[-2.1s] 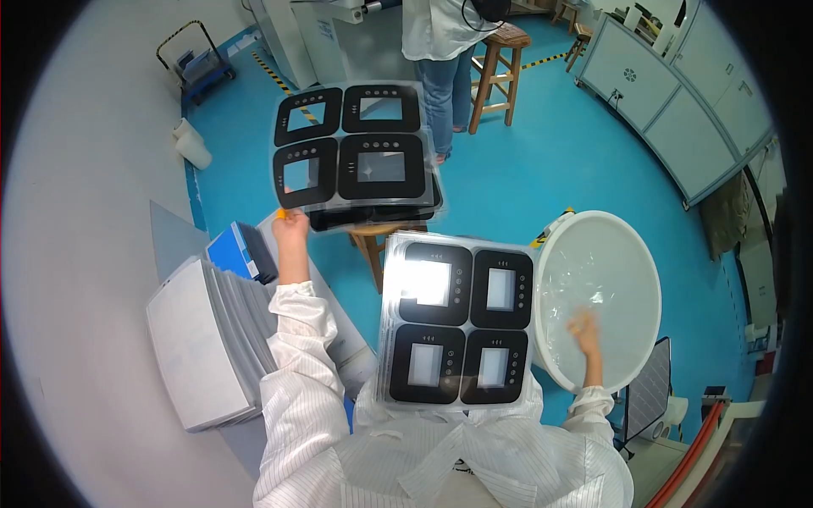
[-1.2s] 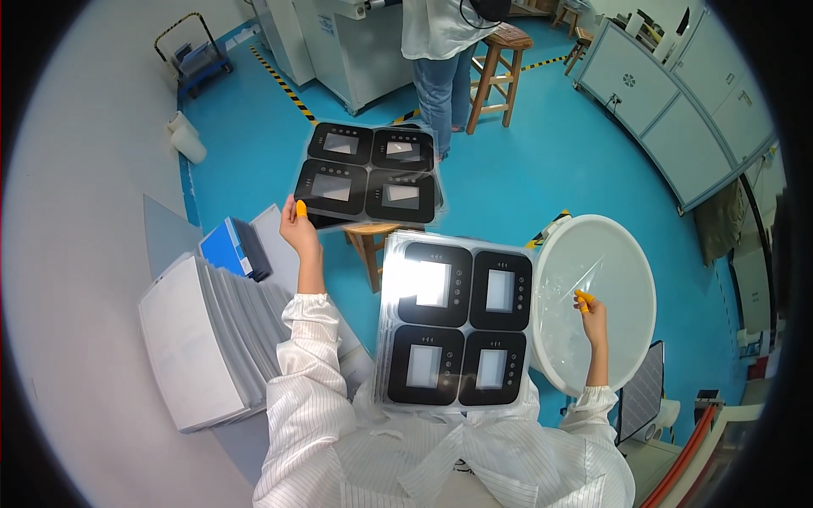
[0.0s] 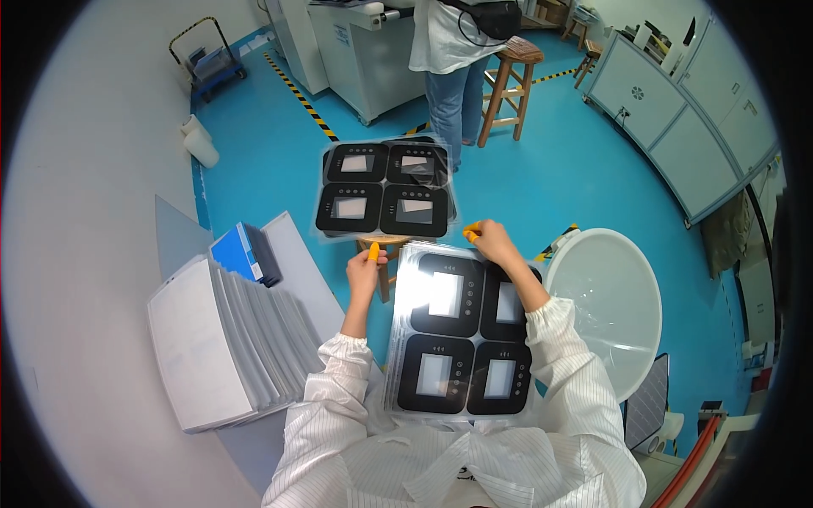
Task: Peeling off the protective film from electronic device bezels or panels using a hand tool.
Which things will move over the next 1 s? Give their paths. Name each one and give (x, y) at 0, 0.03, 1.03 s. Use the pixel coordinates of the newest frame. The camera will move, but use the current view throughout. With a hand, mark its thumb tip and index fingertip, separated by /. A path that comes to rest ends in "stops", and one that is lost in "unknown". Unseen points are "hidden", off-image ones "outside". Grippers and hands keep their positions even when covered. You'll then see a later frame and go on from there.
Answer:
right hand: (472, 231)/(472, 229) (465, 232)/(467, 230) (449, 238)/(463, 243)

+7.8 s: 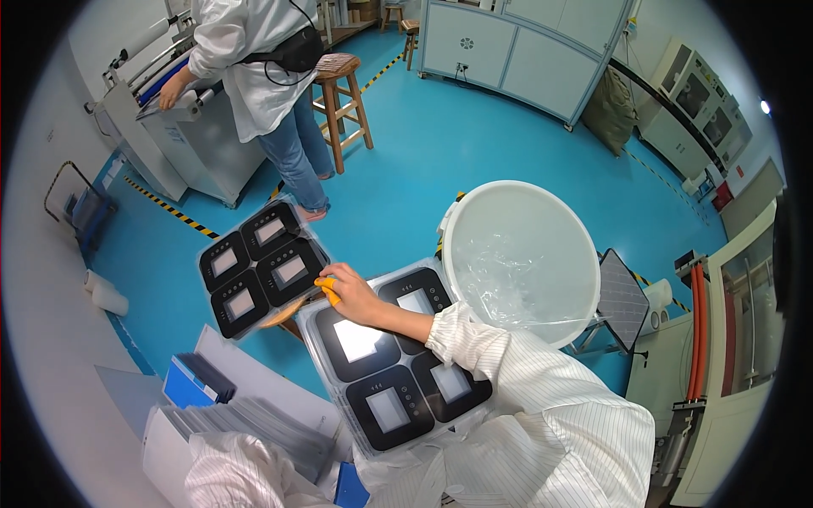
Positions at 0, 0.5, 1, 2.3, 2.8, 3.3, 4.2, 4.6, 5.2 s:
right hand: (329, 294)/(322, 284) (331, 292)/(322, 282) (326, 299)/(320, 288) (414, 365)/(377, 332) (335, 316)/(319, 295) (330, 318)/(315, 300) (342, 351)/(341, 343) (322, 317)/(317, 308) (364, 360)/(363, 353)

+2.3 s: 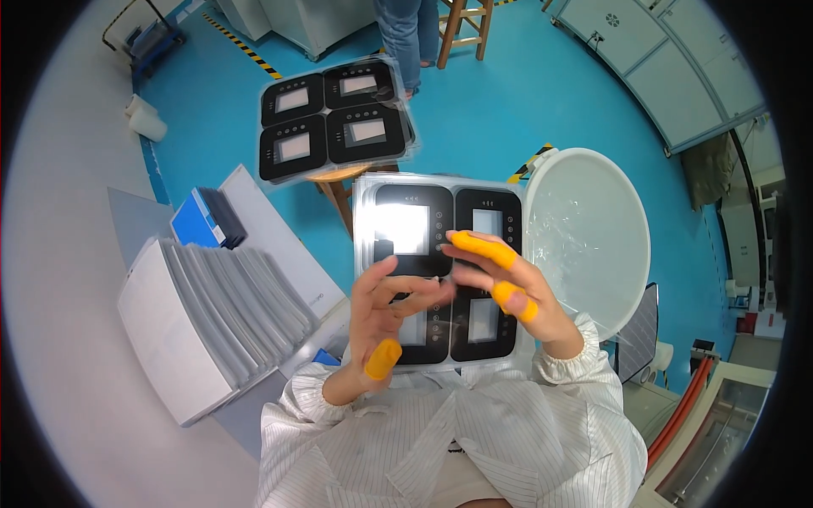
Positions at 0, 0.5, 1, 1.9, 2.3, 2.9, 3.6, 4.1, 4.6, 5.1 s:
sheet of four black bezels: (451, 277) (451, 277) (451, 277) (451, 277) (451, 277) (448, 281) (384, 236) (249, 117) (324, 94) (323, 110)
clear protective film: hidden hidden hidden hidden hidden (402, 236) (406, 216) (629, 256) (572, 269) (568, 249)
left hand: (389, 358)/(389, 257) (451, 317)/(451, 268) unknown
right hand: (499, 299)/(464, 239) (399, 199)/(392, 169) (391, 198)/(383, 172) (390, 239)/(393, 231) (384, 193)/(382, 181) (411, 260)/(416, 252) (458, 269)/(443, 270) (663, 277)/(660, 272) (539, 282)/(534, 276) (578, 239)/(575, 232)

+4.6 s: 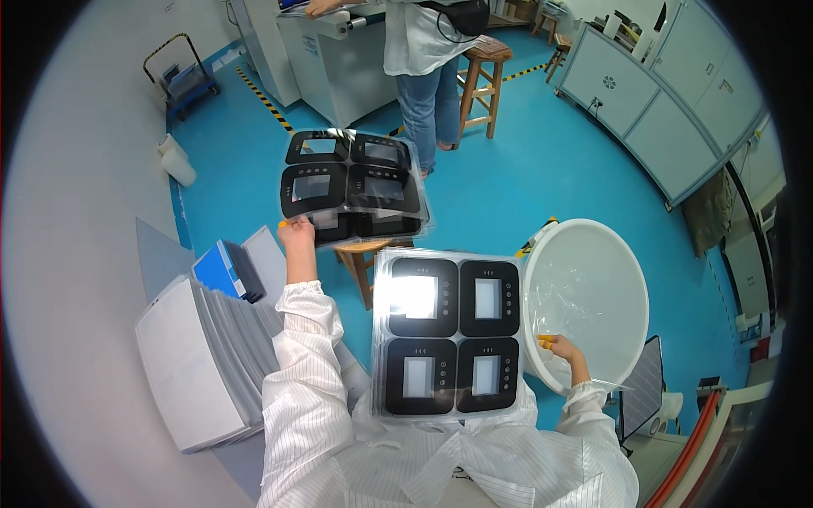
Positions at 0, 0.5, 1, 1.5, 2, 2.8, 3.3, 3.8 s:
sheet of four black bezels: (348, 173) (348, 187) (351, 189) (351, 189) (351, 189) (351, 189) (351, 189) hidden
sheet of four black bezels: (456, 335) (456, 335) (456, 335) (456, 335) (456, 335) (464, 336) (357, 272) (357, 186)
clear protective film: (572, 330) (566, 312) hidden hidden hidden hidden hidden hidden
clear protective film: hidden hidden hidden hidden hidden (416, 291) (431, 292) (603, 323)
left hand: (281, 215)/(286, 200) (277, 231)/(275, 223) (315, 258)/(295, 240) (383, 293)/(366, 265) (372, 293)/(362, 265) (383, 258)/(401, 262) (245, 240)/(252, 233) (259, 201)/(266, 190)
right hand: (540, 345)/(536, 340) (575, 301)/(573, 295) (501, 268)/(495, 256) (400, 276)/(391, 252) (400, 266)/(399, 259) (423, 298)/(420, 278) (530, 308)/(524, 311) (651, 305)/(648, 301)

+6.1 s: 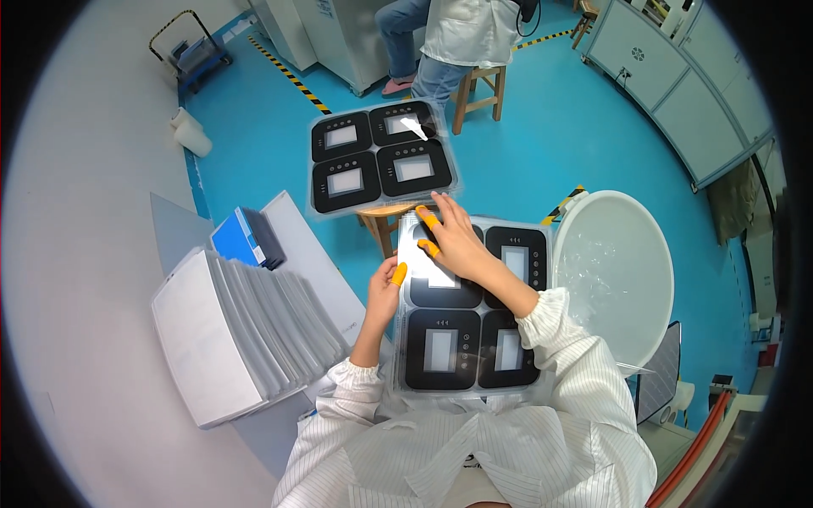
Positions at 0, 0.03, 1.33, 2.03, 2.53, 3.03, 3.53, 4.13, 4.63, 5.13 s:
sheet of four black bezels: (479, 309) (479, 309) (479, 309) (482, 313) (452, 260) (347, 119) (365, 134) (379, 141) stops
clear protective film: hidden hidden hidden (441, 255) (460, 241) (639, 295) (590, 302) hidden hidden hidden
left hand: (401, 266)/(405, 256) (403, 267)/(406, 256) (407, 268)/(407, 255) (410, 224)/(424, 226) (342, 190)/(359, 191) (260, 175)/(264, 161) (307, 185)/(310, 170) (330, 219)/(320, 202) (402, 262)/(398, 242) (405, 260)/(396, 236)
right hand: (427, 244)/(424, 216) (426, 242)/(423, 215) (426, 225)/(422, 213) (454, 274)/(453, 261) (489, 284)/(480, 284) (671, 308)/(673, 307) (614, 315)/(607, 313) (498, 235)/(492, 218) (421, 245)/(417, 221) (423, 232)/(419, 208)

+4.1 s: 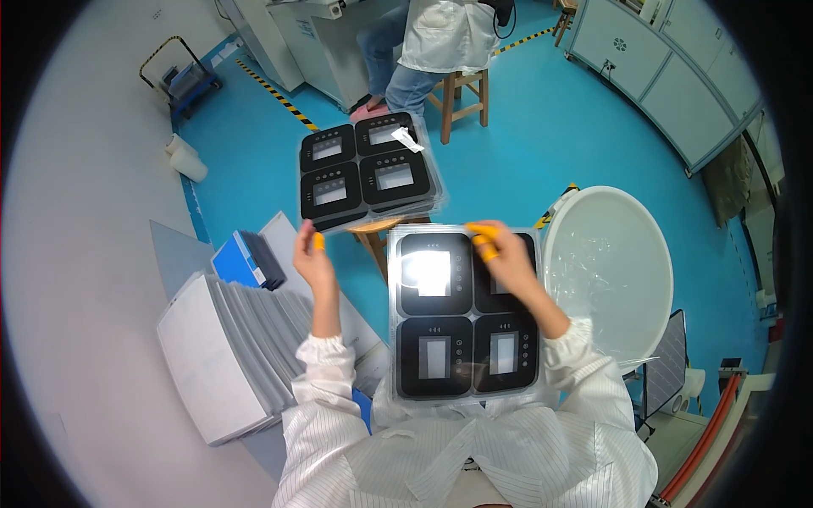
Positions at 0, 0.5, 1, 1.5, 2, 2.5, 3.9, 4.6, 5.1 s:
sheet of four black bezels: (470, 316) (470, 316) (470, 316) (470, 316) (471, 316) (472, 310) (366, 166) stops
clear protective film: hidden hidden hidden hidden (415, 267) (428, 263) (598, 286) hidden hidden
left hand: (321, 239)/(310, 222) (393, 276)/(388, 256) (396, 274)/(385, 251) (396, 274)/(384, 251) (381, 244)/(396, 240) (376, 216)/(391, 220) (307, 236)/(288, 230) (383, 266)/(386, 249) (392, 268)/(389, 246)
right hand: (484, 243)/(477, 226) (410, 258)/(404, 235) (411, 246)/(405, 223) (415, 238)/(410, 226) (430, 282)/(431, 274) (434, 275)/(431, 271) (623, 267)/(621, 258) (416, 256)/(410, 228) (445, 188)/(458, 176)

